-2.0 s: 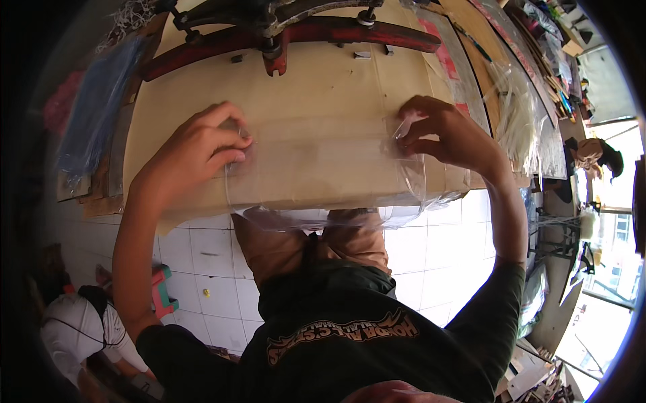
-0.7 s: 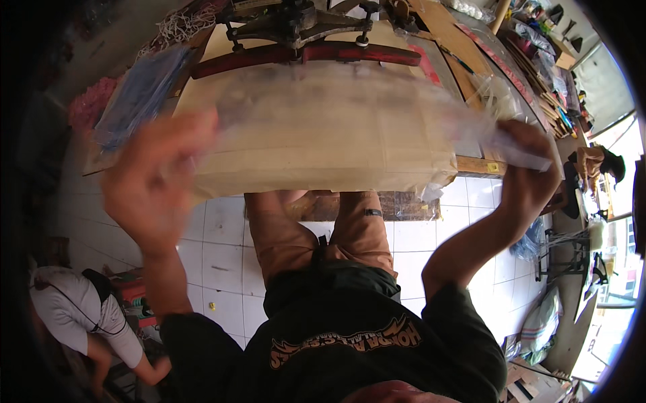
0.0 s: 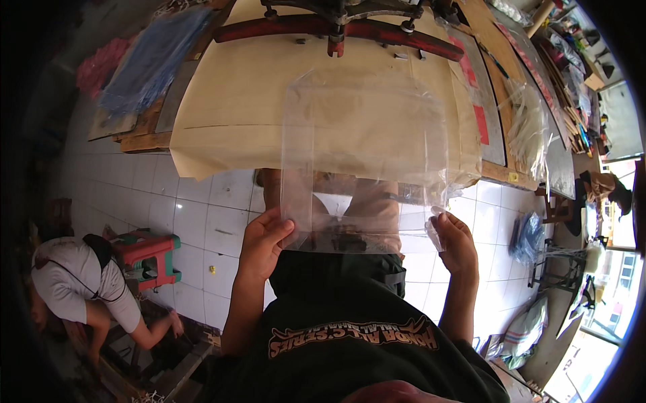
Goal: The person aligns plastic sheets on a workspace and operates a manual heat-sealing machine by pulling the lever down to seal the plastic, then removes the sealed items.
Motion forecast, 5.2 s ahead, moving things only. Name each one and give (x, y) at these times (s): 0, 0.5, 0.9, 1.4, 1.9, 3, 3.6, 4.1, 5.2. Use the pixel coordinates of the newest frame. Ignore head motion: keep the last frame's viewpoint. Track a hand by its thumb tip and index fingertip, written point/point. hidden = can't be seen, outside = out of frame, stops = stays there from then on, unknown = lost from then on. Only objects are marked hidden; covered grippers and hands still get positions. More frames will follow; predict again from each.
clear plastic bag: (363, 166) (365, 163) (362, 147) (344, 117) (344, 118) (350, 114) (350, 106) (342, 93) (351, 66)
left hand: (289, 224)/(287, 205) (282, 223)/(268, 230) (286, 207)/(276, 212) (264, 175)/(252, 176) (272, 177)/(262, 176) (266, 173)/(253, 170) (263, 150)/(251, 150) (265, 114)/(257, 114) (288, 79)/(289, 71)
right hand: (442, 213)/(432, 212) (452, 213)/(453, 216) (450, 192)/(450, 194) (436, 166)/(433, 171) (364, 168)/(342, 140) (445, 176)/(440, 176) (446, 164)/(440, 166) (429, 143)/(424, 147) (414, 86)/(411, 88)

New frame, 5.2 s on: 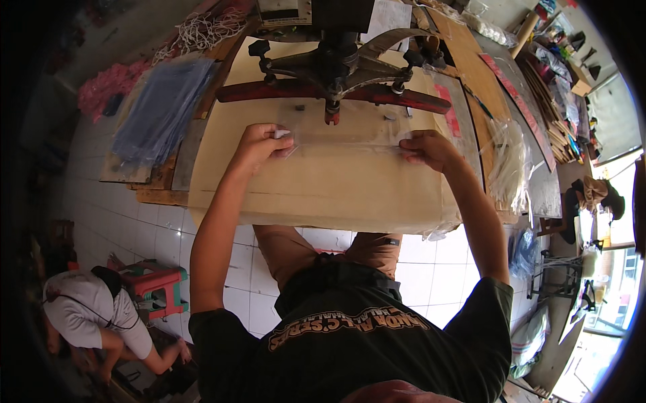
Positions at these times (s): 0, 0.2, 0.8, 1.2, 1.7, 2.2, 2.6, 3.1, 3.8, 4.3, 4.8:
clear plastic bag: (345, 126) (347, 124) (352, 112) (356, 104) (357, 102) (354, 101) (354, 87) (360, 83) (323, 52) (325, 44) (344, 70)
left hand: (290, 141)/(290, 131) (285, 139)/(288, 128) (284, 123)/(286, 111) (291, 106)/(291, 99) (292, 100)/(294, 96) (285, 111)/(286, 104) (251, 27)/(256, 21) (297, 46)/(309, 46) (297, 11)/(307, 6) (320, 7)/(315, 5) (282, 101)/(288, 96)
right hand: (402, 141)/(400, 141) (404, 141)/(401, 142) (410, 131)/(405, 128) (409, 117)/(406, 111) (411, 112)/(406, 108) (412, 110)/(409, 107) (413, 113)/(409, 112) (413, 115)/(409, 114) (413, 111)/(411, 105) (412, 115)/(416, 100) (402, 114)/(405, 97)

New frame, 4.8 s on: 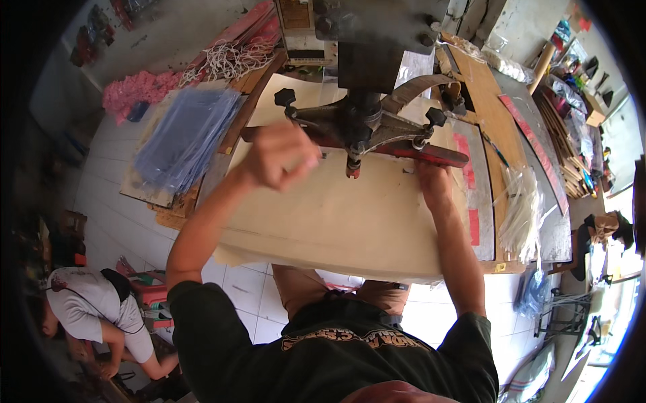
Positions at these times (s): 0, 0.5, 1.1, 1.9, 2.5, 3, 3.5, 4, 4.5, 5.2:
clear plastic bag: (368, 116) (372, 120) (376, 124) (373, 130) (373, 132) (373, 132) (374, 134) (377, 134) (376, 133) (370, 129)
left hand: (308, 155)/(313, 150) (314, 169)/(318, 145) (316, 168)/(319, 146) (312, 167)/(317, 147) (312, 167)/(314, 150) (311, 167)/(314, 150) (309, 164)/(311, 153) (311, 166)/(310, 161) (308, 168)/(310, 158) (309, 172)/(314, 153)
right hand: (422, 164)/(426, 147) (424, 162)/(428, 146) (420, 181)/(418, 163) (415, 180)/(418, 165) (417, 182)/(419, 165) (414, 184)/(419, 164) (412, 184)/(419, 164) (418, 188)/(423, 172) (409, 187)/(420, 168) (415, 189)/(422, 168)

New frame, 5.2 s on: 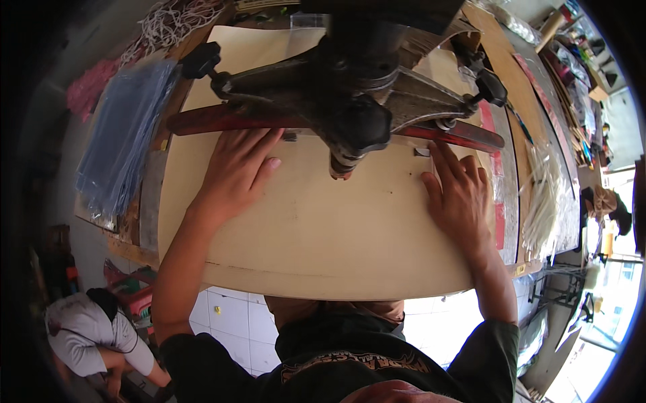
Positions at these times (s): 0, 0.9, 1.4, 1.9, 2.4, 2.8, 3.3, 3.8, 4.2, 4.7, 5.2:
right hand: (426, 176)/(435, 145) (425, 174)/(434, 144) (424, 174)/(435, 145) (424, 174)/(435, 146) (424, 175)/(435, 147) (425, 173)/(436, 145) (424, 173)/(434, 145) (421, 175)/(434, 148) (421, 175)/(435, 150) (429, 178)/(436, 149) (541, 173)/(546, 170)

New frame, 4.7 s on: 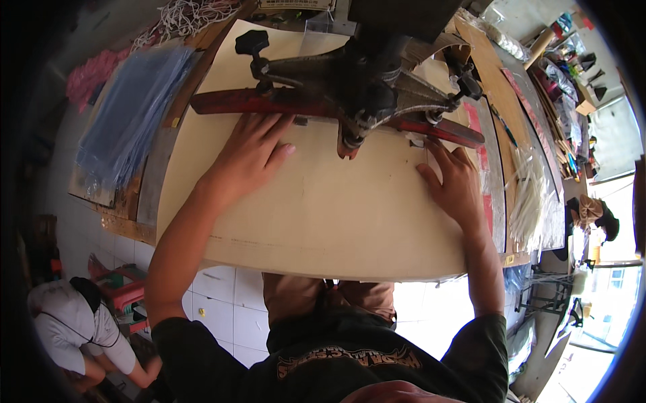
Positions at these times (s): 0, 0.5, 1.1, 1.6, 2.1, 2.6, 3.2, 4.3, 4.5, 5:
thin clear plastic handle strip: hidden hidden hidden (519, 161) (524, 174) (427, 247) (395, 221) (359, 172) (359, 169) (358, 179)
left hand: (289, 146)/(287, 113) (281, 151)/(278, 117) (303, 303)/(324, 267) (364, 326)/(395, 291) (448, 302)/(465, 270) (371, 241)/(379, 216) (314, 218)/(314, 188) (325, 138)/(323, 126) (325, 140)/(326, 128) (327, 151)/(323, 145)
right hand: (424, 168)/(430, 143) (526, 173)/(530, 171) (518, 162)/(524, 157) (519, 138)/(520, 131) (544, 147)/(547, 133) (462, 240)/(471, 200) (476, 216)/(468, 199) (396, 148)/(396, 143) (398, 144)/(401, 139) (393, 156)/(397, 144)

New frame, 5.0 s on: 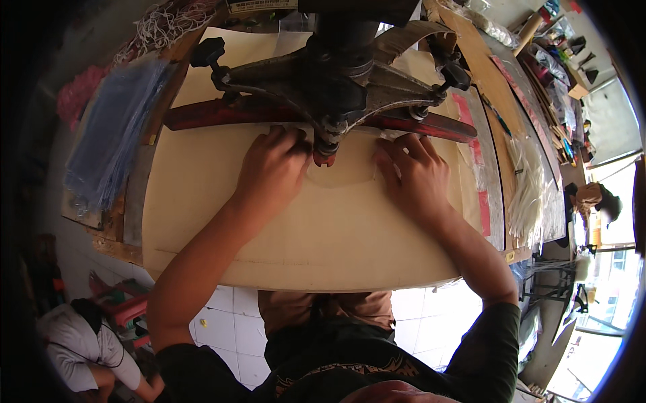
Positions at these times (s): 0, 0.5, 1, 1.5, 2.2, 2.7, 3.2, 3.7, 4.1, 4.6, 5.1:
left hand: (308, 157)/(304, 152) (310, 173)/(307, 165) (302, 172)/(307, 149) (307, 179)/(311, 150) (310, 177)/(308, 142) (310, 177)/(310, 143) (310, 177)/(310, 142) stops
right hand: (380, 158)/(383, 145) (362, 184)/(388, 142) (367, 178)/(389, 138) (368, 177)/(388, 137) stops

